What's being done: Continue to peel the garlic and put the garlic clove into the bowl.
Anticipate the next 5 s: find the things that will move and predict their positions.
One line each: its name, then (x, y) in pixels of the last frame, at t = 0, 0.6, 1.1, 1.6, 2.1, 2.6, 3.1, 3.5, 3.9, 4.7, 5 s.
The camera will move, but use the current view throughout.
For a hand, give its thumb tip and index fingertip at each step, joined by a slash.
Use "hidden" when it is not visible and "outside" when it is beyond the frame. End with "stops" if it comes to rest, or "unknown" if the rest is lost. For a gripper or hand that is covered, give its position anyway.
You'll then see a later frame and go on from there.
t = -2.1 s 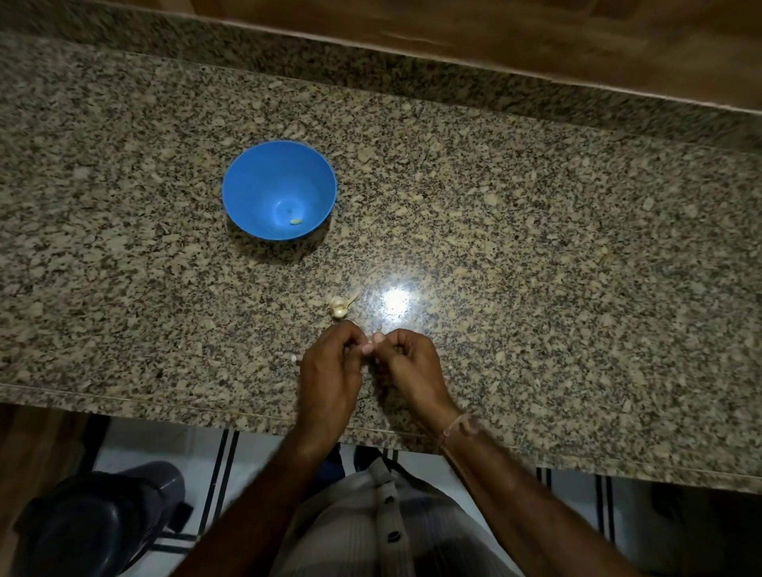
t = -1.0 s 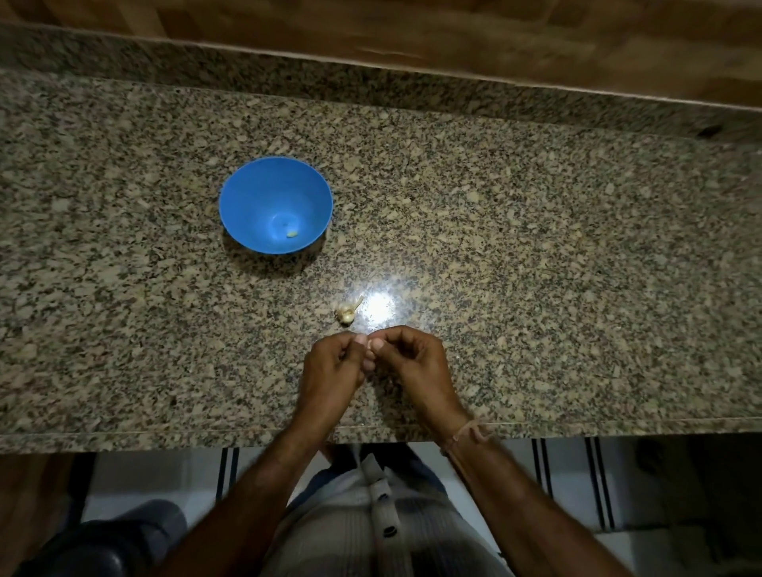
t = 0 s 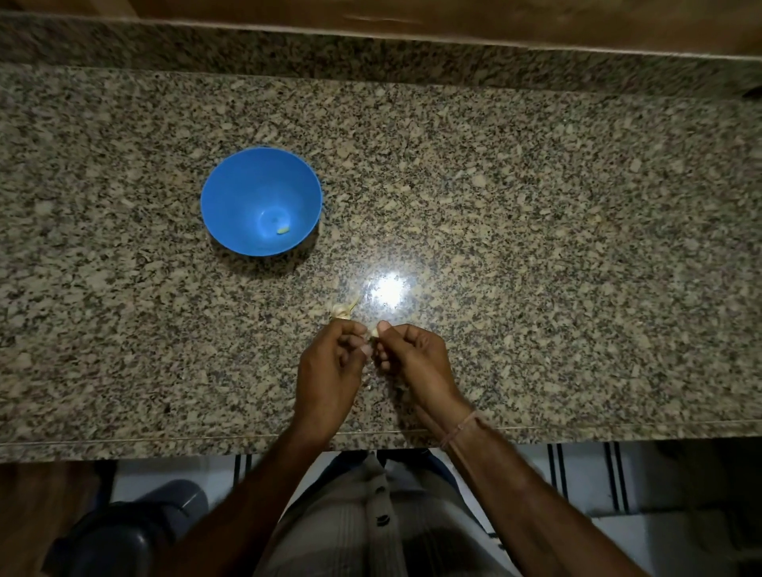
left hand: (363, 346)/(366, 335) (359, 331)/(369, 349) (361, 331)/(370, 346) (358, 331)/(366, 347) (358, 330)/(370, 345) (363, 328)/(364, 335) (367, 339)/(368, 336) stops
right hand: (381, 322)/(376, 346) (380, 338)/(374, 334) (376, 343)/(377, 341) (371, 345)/(374, 343) (380, 339)/(376, 346) (377, 335)/(373, 334) (377, 341)/(374, 337) (378, 344)/(373, 338) (378, 340)/(370, 327) (378, 346)/(379, 338) (375, 343)/(379, 339)

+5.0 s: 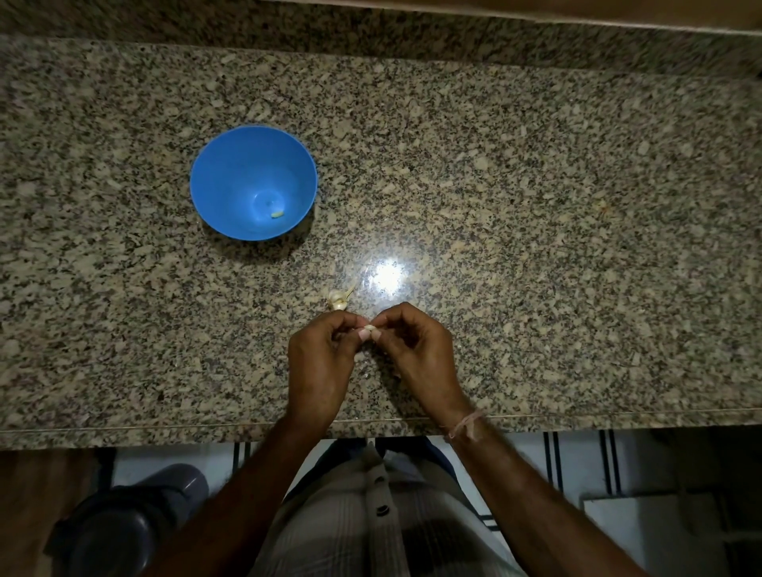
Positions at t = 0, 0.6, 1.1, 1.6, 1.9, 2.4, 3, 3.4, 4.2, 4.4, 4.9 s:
small garlic clove: (369, 328) (360, 329) (367, 330) (368, 335) (368, 336) (368, 337) (369, 332) (369, 334) (370, 337) (341, 335) hidden
left hand: (361, 328)/(366, 323) (355, 330)/(356, 331) (362, 331)/(364, 326) (359, 334)/(366, 325) (362, 337)/(368, 331) (360, 338)/(365, 338) (369, 340)/(371, 323) (361, 333)/(366, 330) (356, 334)/(350, 320) (333, 335)/(335, 334) (335, 386)/(332, 372)
right hand: (372, 331)/(376, 327) (394, 335)/(374, 328) (373, 330)/(371, 327) (374, 334)/(376, 334) (373, 336)/(374, 334) (373, 334)/(368, 334) (377, 328)/(372, 328) (372, 334)/(372, 333) (373, 332)/(373, 332) (355, 337)/(348, 329) (406, 378)/(404, 350)

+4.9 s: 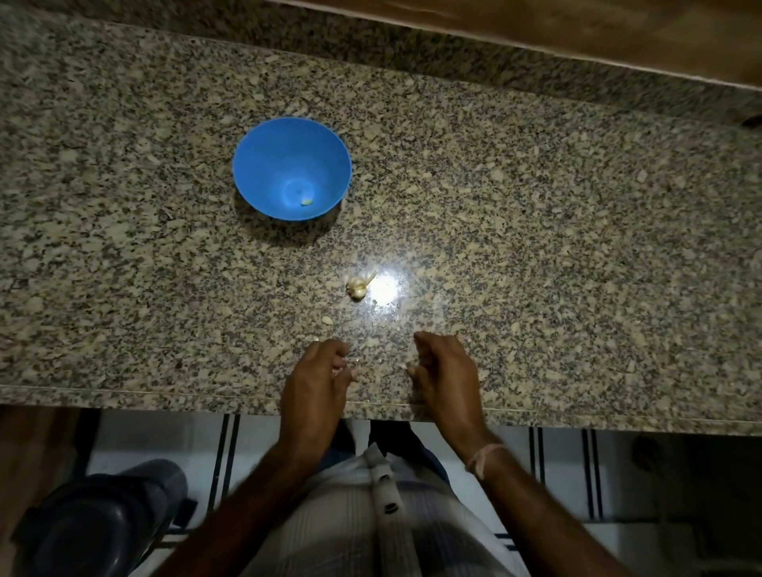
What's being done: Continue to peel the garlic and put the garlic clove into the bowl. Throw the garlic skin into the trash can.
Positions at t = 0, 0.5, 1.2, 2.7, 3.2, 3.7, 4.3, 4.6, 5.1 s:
papery garlic skin: hidden (371, 335) (357, 337) outside outside hidden hidden hidden hidden
left hand: (349, 368)/(349, 353) (379, 338)/(373, 311) (348, 342)/(353, 344) outside outside (52, 572)/(83, 553) outside outside (290, 359)/(277, 337)
right hand: (417, 366)/(416, 339) (432, 345)/(429, 326) (381, 334)/(370, 317) outside outside outside outside outside (330, 341)/(321, 320)

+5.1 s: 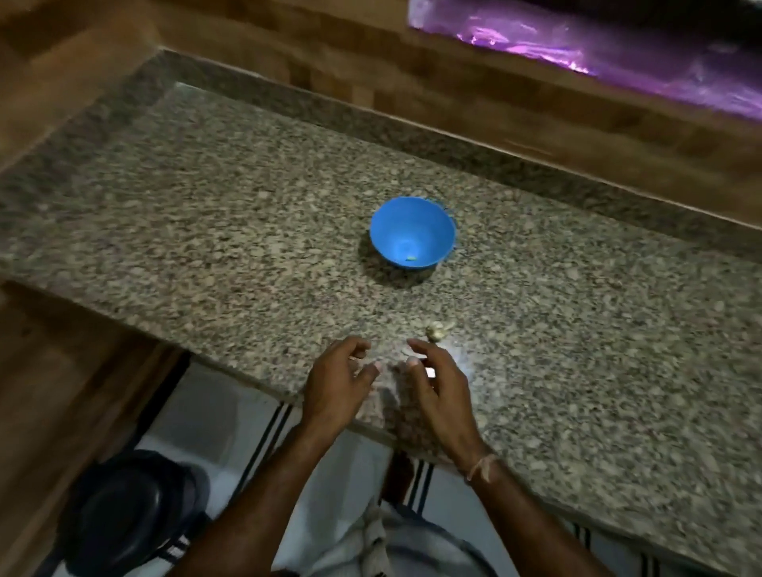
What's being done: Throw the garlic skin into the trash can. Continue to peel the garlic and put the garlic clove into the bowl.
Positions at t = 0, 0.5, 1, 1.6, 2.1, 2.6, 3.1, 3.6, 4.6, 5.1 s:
garlic bulb with stem: (436, 332) (436, 332) (436, 332) (442, 335) (477, 324) (490, 334) (487, 338) (471, 347) (443, 326) (443, 326)
left hand: (376, 365)/(370, 346) (403, 344)/(406, 350) (412, 239)/(413, 237) (440, 339)/(445, 326) (476, 315)/(478, 313) (497, 333)/(497, 317) (496, 337)/(497, 323) (482, 347)/(479, 339) (450, 347)/(439, 314) (458, 380)/(450, 372)
right hand: (414, 357)/(409, 340) (466, 325)/(461, 305) (466, 320)/(462, 303) (453, 341)/(454, 319) (491, 325)/(489, 316) (507, 335)/(503, 332) (504, 340)/(501, 334) (484, 346)/(482, 346) (485, 375)/(486, 382) (482, 390)/(486, 390)

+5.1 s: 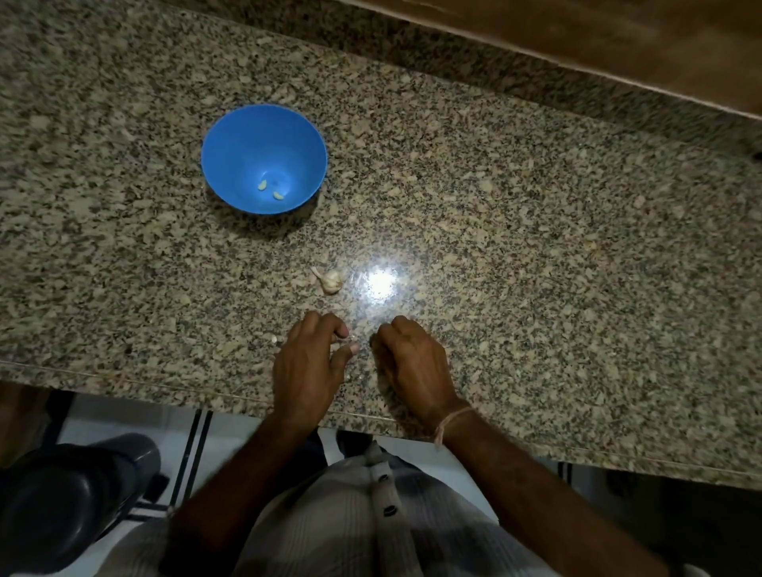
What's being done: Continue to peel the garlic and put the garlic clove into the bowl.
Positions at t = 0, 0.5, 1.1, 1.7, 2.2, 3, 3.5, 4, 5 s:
small garlic clove: hidden hidden (371, 342) (363, 331) (363, 335) (357, 331) (360, 334) (362, 331) (355, 329)
left hand: (354, 343)/(344, 336) (351, 345)/(344, 338) (365, 329)/(369, 343) (357, 326)/(363, 345) (361, 328)/(369, 354) (344, 317)/(345, 342) (356, 323)/(352, 347) (360, 329)/(360, 332) (349, 315)/(347, 342)
right hand: (384, 348)/(386, 350) (380, 350)/(376, 342) (375, 341)/(376, 345) (366, 327)/(363, 352) (373, 330)/(367, 354) (367, 334)/(363, 323) (369, 331)/(364, 328) (366, 333)/(366, 333) (357, 323)/(358, 341)

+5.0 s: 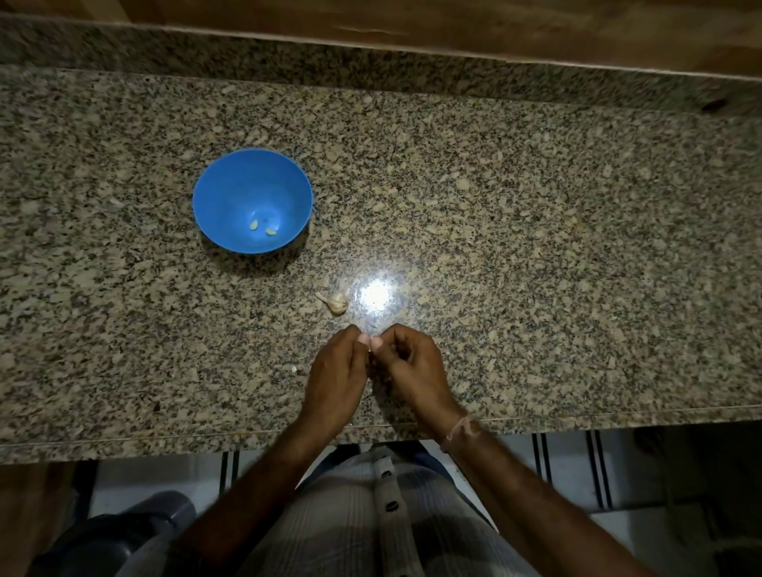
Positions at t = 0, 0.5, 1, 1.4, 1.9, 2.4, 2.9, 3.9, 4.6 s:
left hand: (362, 332)/(365, 358) (363, 339)/(367, 342) (363, 340)/(367, 343) (369, 347)/(372, 345) (362, 346)/(367, 344) (371, 350)/(374, 342) (370, 343)/(374, 344) (370, 344)/(375, 347) (375, 344)/(379, 337)
right hand: (371, 338)/(375, 355) (378, 336)/(376, 348) (376, 340)/(370, 339) (381, 348)/(381, 348) (389, 352)/(378, 337) (383, 348)/(381, 338) (383, 345)/(378, 339) (385, 342)/(381, 339) (387, 343)/(388, 340)

